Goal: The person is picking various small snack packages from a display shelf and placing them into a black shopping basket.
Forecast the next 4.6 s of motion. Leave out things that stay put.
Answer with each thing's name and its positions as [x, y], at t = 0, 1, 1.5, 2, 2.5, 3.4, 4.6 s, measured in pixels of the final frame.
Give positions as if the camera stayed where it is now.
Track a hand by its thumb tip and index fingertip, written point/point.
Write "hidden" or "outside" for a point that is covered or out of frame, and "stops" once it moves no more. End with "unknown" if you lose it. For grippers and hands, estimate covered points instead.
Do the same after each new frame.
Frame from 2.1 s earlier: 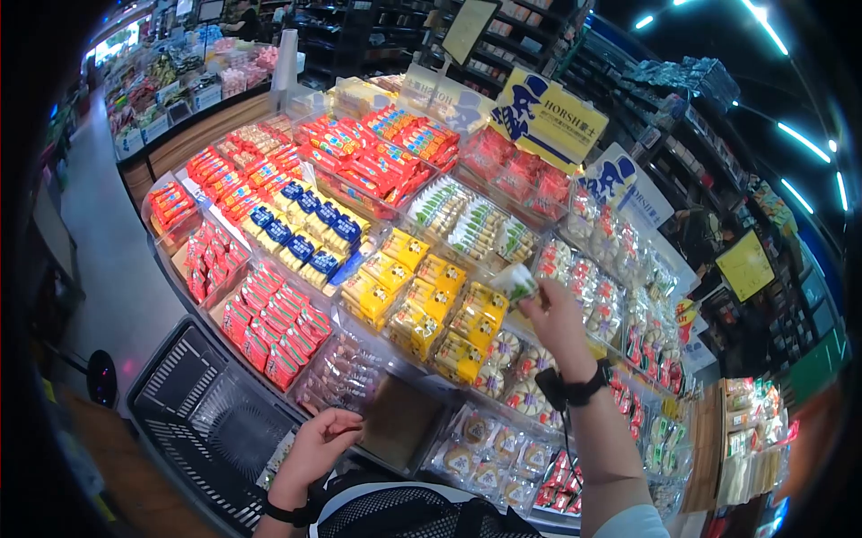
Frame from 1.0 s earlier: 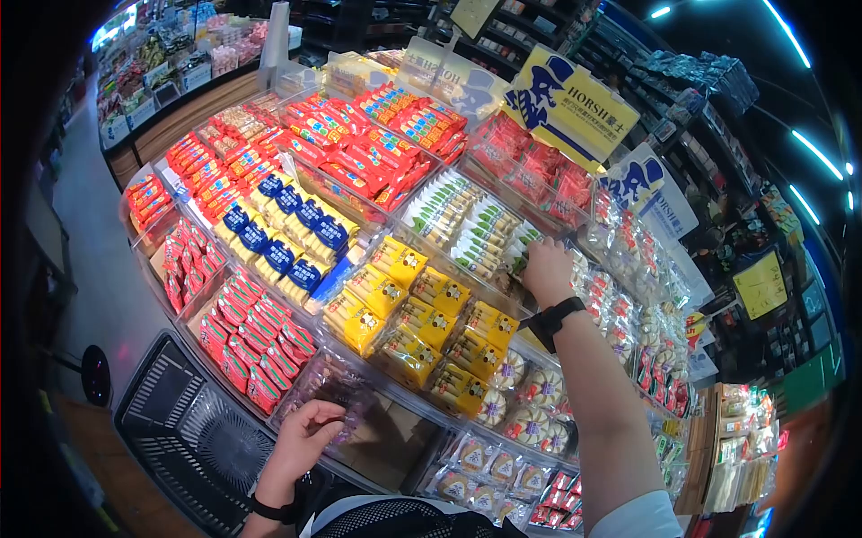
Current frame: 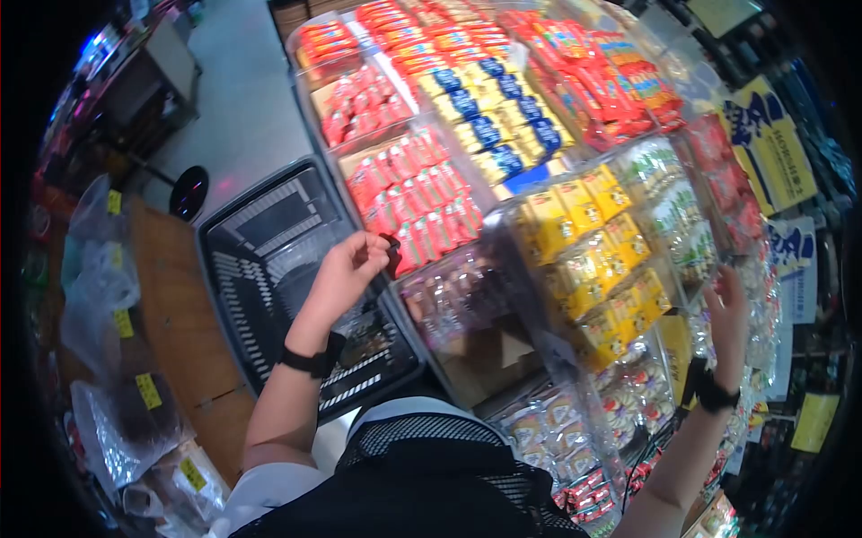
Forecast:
white and green snack packets: hidden [352, 322] [420, 381] [496, 425] [619, 365] [703, 258] hidden
left hand: [384, 261]/[384, 252] [354, 334]/[349, 313] [401, 390]/[413, 354] [480, 436]/[511, 410] [509, 390]/[526, 355] [483, 305]/[490, 289] [412, 250]/[415, 245]
right hand: [708, 291]/[720, 267] [502, 431]/[509, 414] [465, 448]/[500, 400] [494, 445]/[516, 413] [615, 392]/[643, 367] [699, 272]/[711, 263] [681, 263]/[678, 243]

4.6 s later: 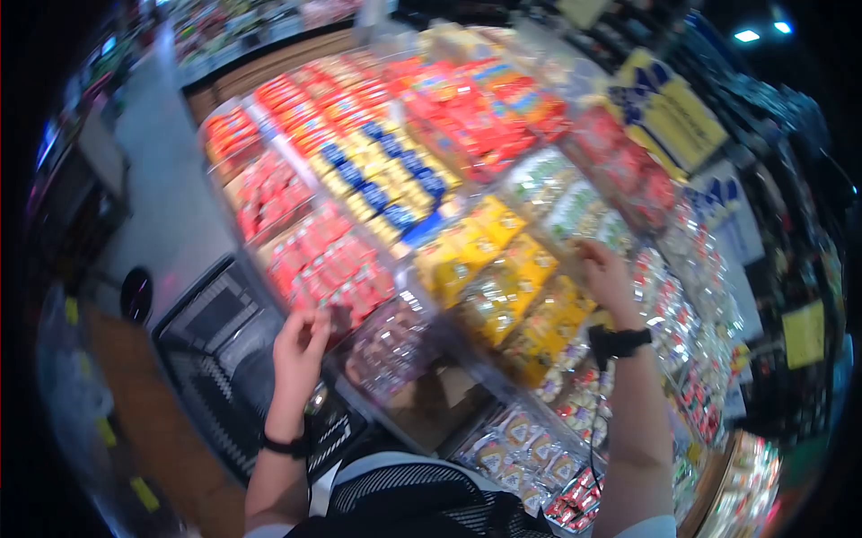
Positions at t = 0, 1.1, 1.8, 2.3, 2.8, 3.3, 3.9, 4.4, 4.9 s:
white and green snack packets: hidden [292, 385] [318, 404] [288, 401] [425, 450] [496, 412] [616, 259] [603, 258] hidden
left hand: [326, 324]/[327, 320] [287, 389]/[283, 378] [323, 418]/[320, 398] [288, 416]/[281, 397] [423, 467]/[414, 425] [437, 437]/[431, 396] [403, 360]/[398, 337] [400, 355]/[395, 339] [298, 327]/[292, 318]
right hand: [591, 261]/[584, 243] [491, 416]/[488, 408] [470, 452]/[468, 443] [445, 467]/[449, 447] [442, 469]/[449, 434] [514, 429]/[523, 401] [607, 272]/[619, 265] [599, 274]/[611, 263] [604, 265]/[606, 257]

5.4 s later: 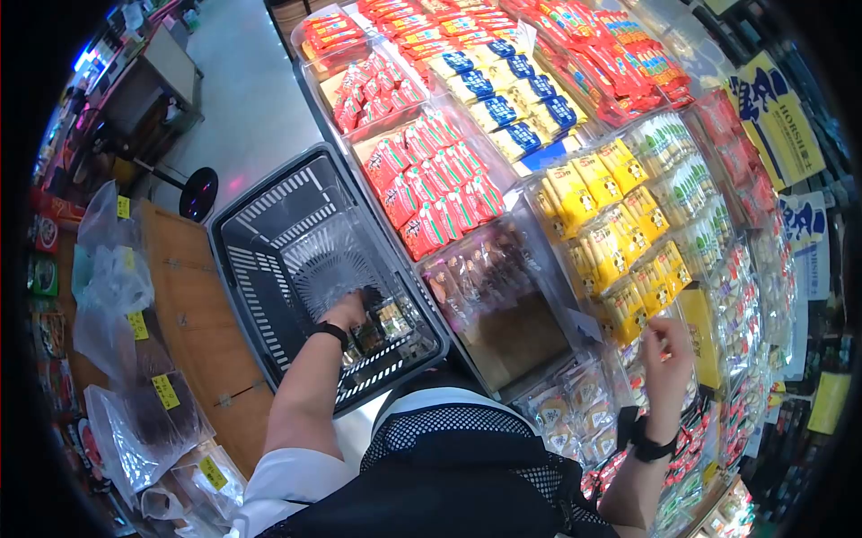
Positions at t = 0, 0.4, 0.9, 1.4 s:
white and green snack packets: [366, 332] [362, 335] [392, 323] [385, 317]
left hand: [368, 324]/[362, 302] [358, 323]/[360, 311] [387, 311]/[385, 303] [388, 321]/[380, 303]
right hand: [641, 338]/[644, 333] [589, 369]/[593, 362] [546, 385]/[548, 378] [554, 392]/[556, 385]

